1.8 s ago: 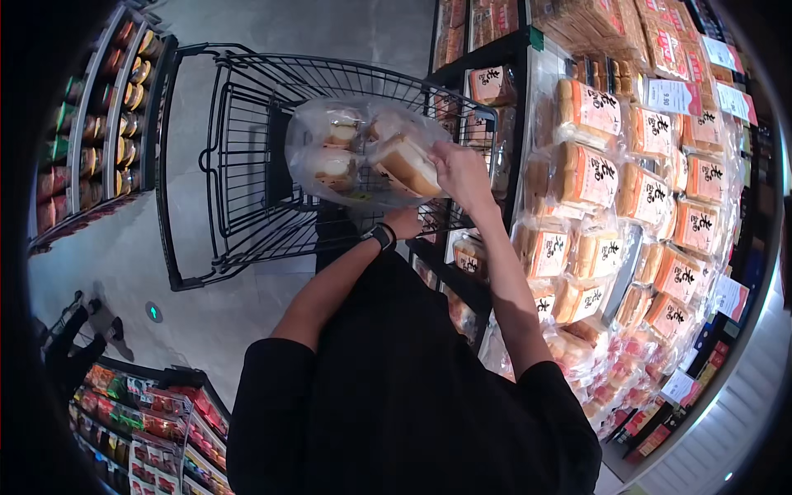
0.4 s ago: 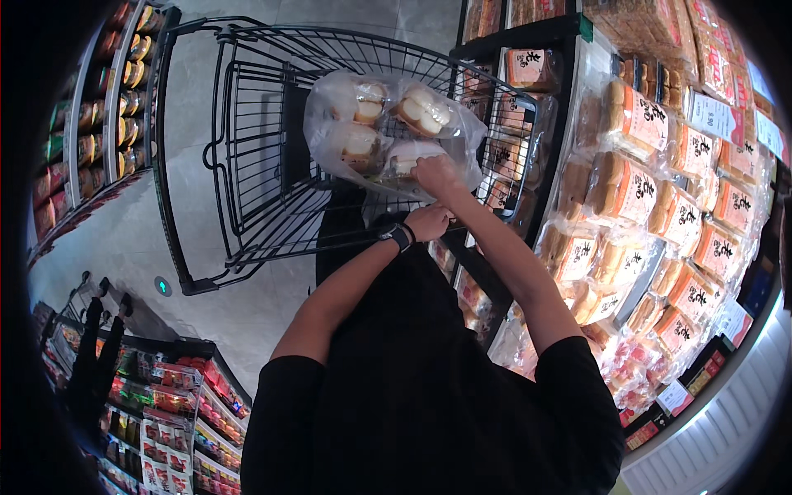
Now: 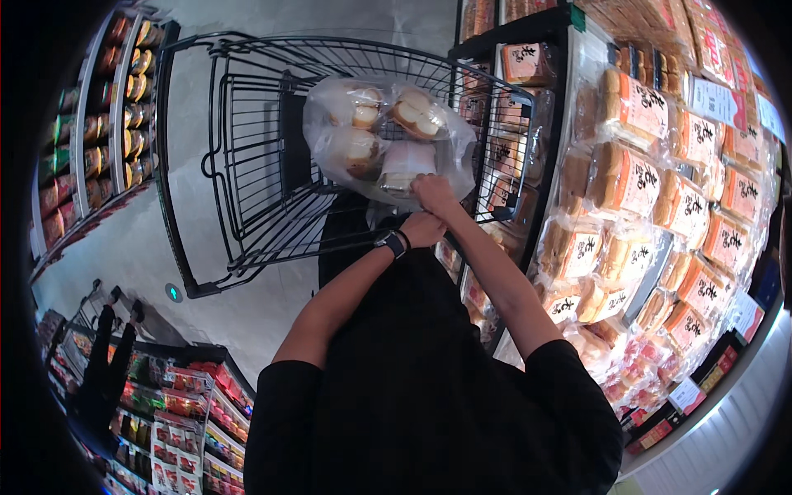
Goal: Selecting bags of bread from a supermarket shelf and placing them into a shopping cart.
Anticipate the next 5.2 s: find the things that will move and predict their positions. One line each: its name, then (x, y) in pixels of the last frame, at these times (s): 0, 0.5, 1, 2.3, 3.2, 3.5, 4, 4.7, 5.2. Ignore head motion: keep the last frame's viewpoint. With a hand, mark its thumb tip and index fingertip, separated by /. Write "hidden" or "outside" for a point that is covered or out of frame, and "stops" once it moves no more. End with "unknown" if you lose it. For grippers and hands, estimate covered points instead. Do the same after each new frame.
black wire shopping cart: (332, 155) (332, 155) (332, 155) (334, 122) (353, 61) (355, 45) (365, 35) stops
large clear plastic bag holding bread: (386, 139) (409, 143) (430, 161) (387, 134) (401, 61) (400, 54) (408, 46) stops
bread pack with orange and white label: (406, 170) (422, 83) stops
bread pack with orange and white label: (622, 182) (622, 182) (622, 182) (622, 182) (622, 182) (622, 182) (622, 182) (622, 182) (602, 177)
left hand: (445, 226)/(441, 227) (441, 219)/(446, 213) (447, 228)/(449, 213) (370, 215)/(368, 205) (411, 144)/(392, 136) (409, 122)/(390, 120) (401, 109)/(391, 105) (424, 121)/(425, 121) (419, 149)/(406, 140)
right hand: (422, 191)/(421, 189) (453, 198)/(448, 188) (570, 273)/(569, 265) (501, 215)/(501, 204) (463, 128)/(467, 127) (460, 114)/(462, 115) (463, 110)/(467, 110) (639, 244)/(636, 232) (631, 228)/(629, 239)

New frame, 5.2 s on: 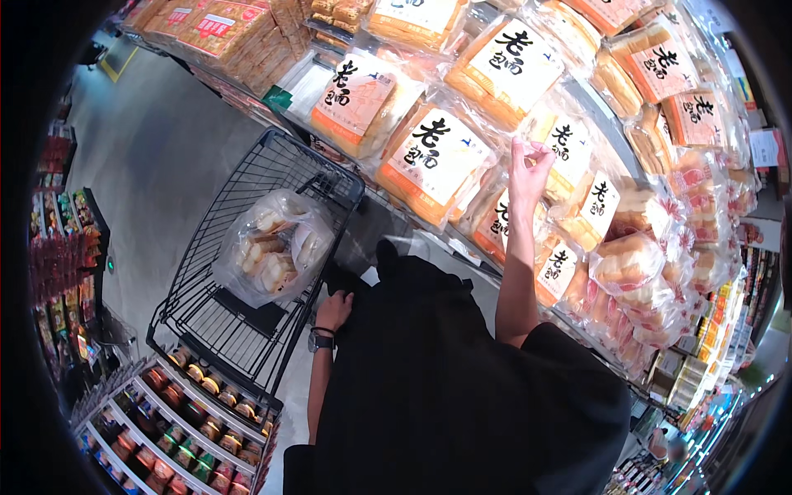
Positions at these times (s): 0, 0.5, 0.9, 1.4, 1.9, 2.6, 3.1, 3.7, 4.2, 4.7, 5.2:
bread pack with orange and white label: (433, 161) (430, 158) (429, 158) (427, 156) (422, 161) (385, 197) (334, 242) (252, 249) (261, 238) (252, 248) (257, 277)
left hand: (348, 293)/(341, 293) (373, 199)/(391, 188) (375, 196)/(391, 183) (375, 199)/(390, 185) (370, 202)/(393, 190) (324, 228)/(355, 199) (281, 274)/(294, 242) (265, 260)/(266, 259) (289, 277)/(288, 274) (296, 287)/(298, 287) (297, 289)/(301, 291)
right hand: (516, 141)/(532, 145) (502, 144)/(517, 148) (505, 145)/(517, 148) (492, 149)/(494, 143) (488, 157)/(488, 150) (460, 233)/(454, 174) (341, 259)/(346, 228) (238, 246)/(245, 234) (253, 236)/(255, 226) (238, 252)/(237, 243) (243, 290)/(241, 283)

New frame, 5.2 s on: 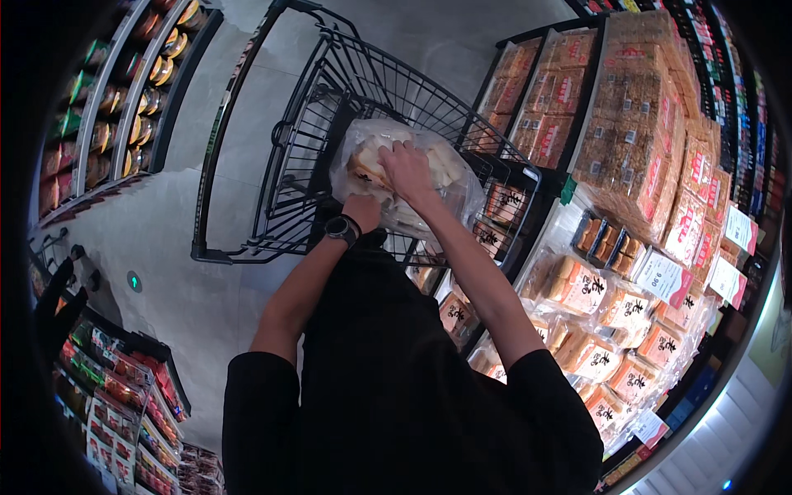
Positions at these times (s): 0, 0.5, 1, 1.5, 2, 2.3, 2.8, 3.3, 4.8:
bread pack with orange and white label: (592, 356) (592, 356) (592, 356) (592, 356) (592, 356) (592, 356) (591, 352) (594, 376) (479, 239)
left hand: (373, 212)/(369, 213) (356, 202)/(353, 200) (368, 192)/(371, 186) (425, 240)/(427, 237) (478, 319)/(479, 318) (474, 330)/(476, 328) (477, 326)/(476, 324) (499, 329)/(499, 326) (458, 220)/(468, 202)
right hand: (379, 163)/(388, 159) (380, 164)/(387, 155) (409, 177)/(421, 153) (460, 279)/(469, 270) (565, 390)/(569, 386) (578, 378)/(577, 370) (593, 363)/(592, 357) (589, 374)/(598, 374) (521, 257)/(519, 247)

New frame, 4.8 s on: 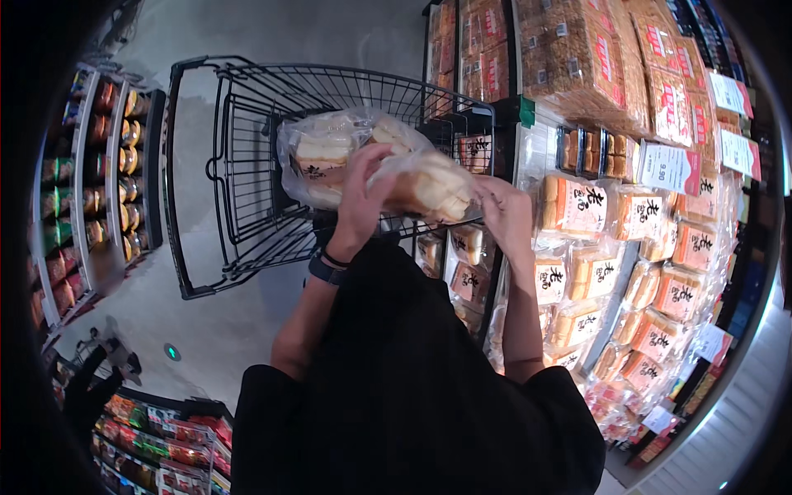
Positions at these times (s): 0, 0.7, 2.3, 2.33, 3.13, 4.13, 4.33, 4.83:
large clear plastic bag holding bread: (349, 158) (361, 169) (365, 164) (364, 164) (379, 163) (361, 164) (332, 139) (332, 139)
bread pack with orange and white label: (323, 153) (323, 153) (323, 153) (323, 153) (321, 157) (369, 149) (421, 174) (516, 269)
bread pack with orange and white label: (423, 186) (418, 151) (380, 155) (377, 156) (381, 159) hidden hidden hidden
left hand: (390, 175)/(393, 152) (459, 208)/(457, 203) (353, 194)/(355, 192) (348, 190)/(350, 187) (322, 176)/(306, 170) (320, 168)/(327, 161) (358, 160)/(381, 154) (442, 217)/(458, 222)
right hand: (481, 190)/(476, 181) (487, 156)/(482, 153) (396, 151)/(393, 124) (387, 156)/(382, 130) (328, 144)/(332, 143) (436, 148)/(429, 144) (517, 177)/(507, 173) (575, 275)/(567, 270)

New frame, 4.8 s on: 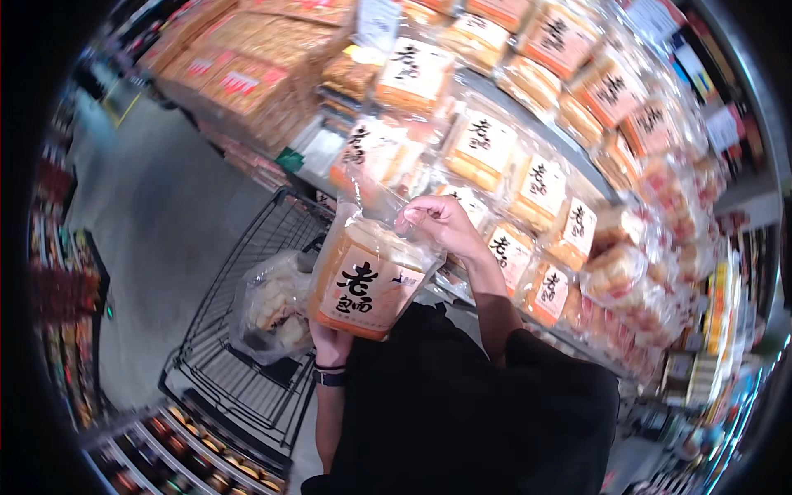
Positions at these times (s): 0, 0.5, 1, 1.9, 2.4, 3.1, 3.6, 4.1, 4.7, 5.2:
bread pack with orange and white label: (369, 275) (493, 195) (499, 129) (493, 128) (498, 125) stops
left hand: (315, 299)/(335, 282) (428, 217)/(456, 208) (441, 159)/(469, 161) (441, 163)/(458, 163) (450, 159)/(466, 157) (453, 173)/(459, 166) (447, 196)/(454, 186) (351, 274)/(364, 259) (277, 344)/(284, 331) (274, 360)/(280, 349)
right hand: (411, 211)/(402, 218) (524, 140)/(518, 142) (528, 95)/(527, 86) (535, 173)/(542, 153) (528, 192)/(533, 172) (514, 202)/(511, 188) (518, 201)/(510, 189) (462, 222)/(449, 217) (277, 331)/(265, 329) (284, 297)/(269, 282)

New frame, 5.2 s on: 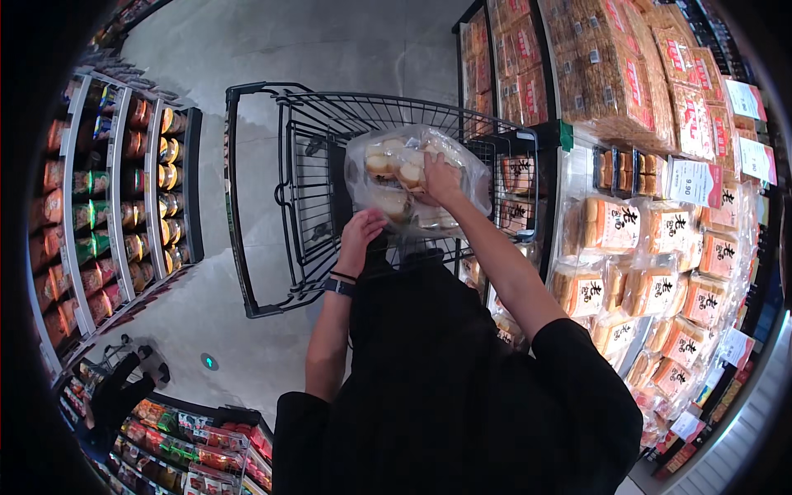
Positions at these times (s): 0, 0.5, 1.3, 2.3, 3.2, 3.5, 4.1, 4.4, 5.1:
bread pack with orange and white label: (427, 167) (434, 165) (483, 222) (591, 299) (602, 293) stops
left hand: (364, 214)/(378, 210) (372, 203)/(386, 201) (418, 199)/(435, 201) (556, 288)/(555, 288) (568, 274)/(565, 261) (562, 278)/(556, 263) (539, 297)/(531, 284) (529, 281)/(524, 271) (426, 224)/(436, 225)
right hand: (426, 180)/(429, 156) (443, 178)/(444, 175) (537, 248)/(535, 243) (622, 306)/(621, 301) (627, 315)/(630, 308) (617, 331)/(622, 326) (589, 337)/(596, 331) (590, 334)/(595, 328) (458, 243)/(455, 232)

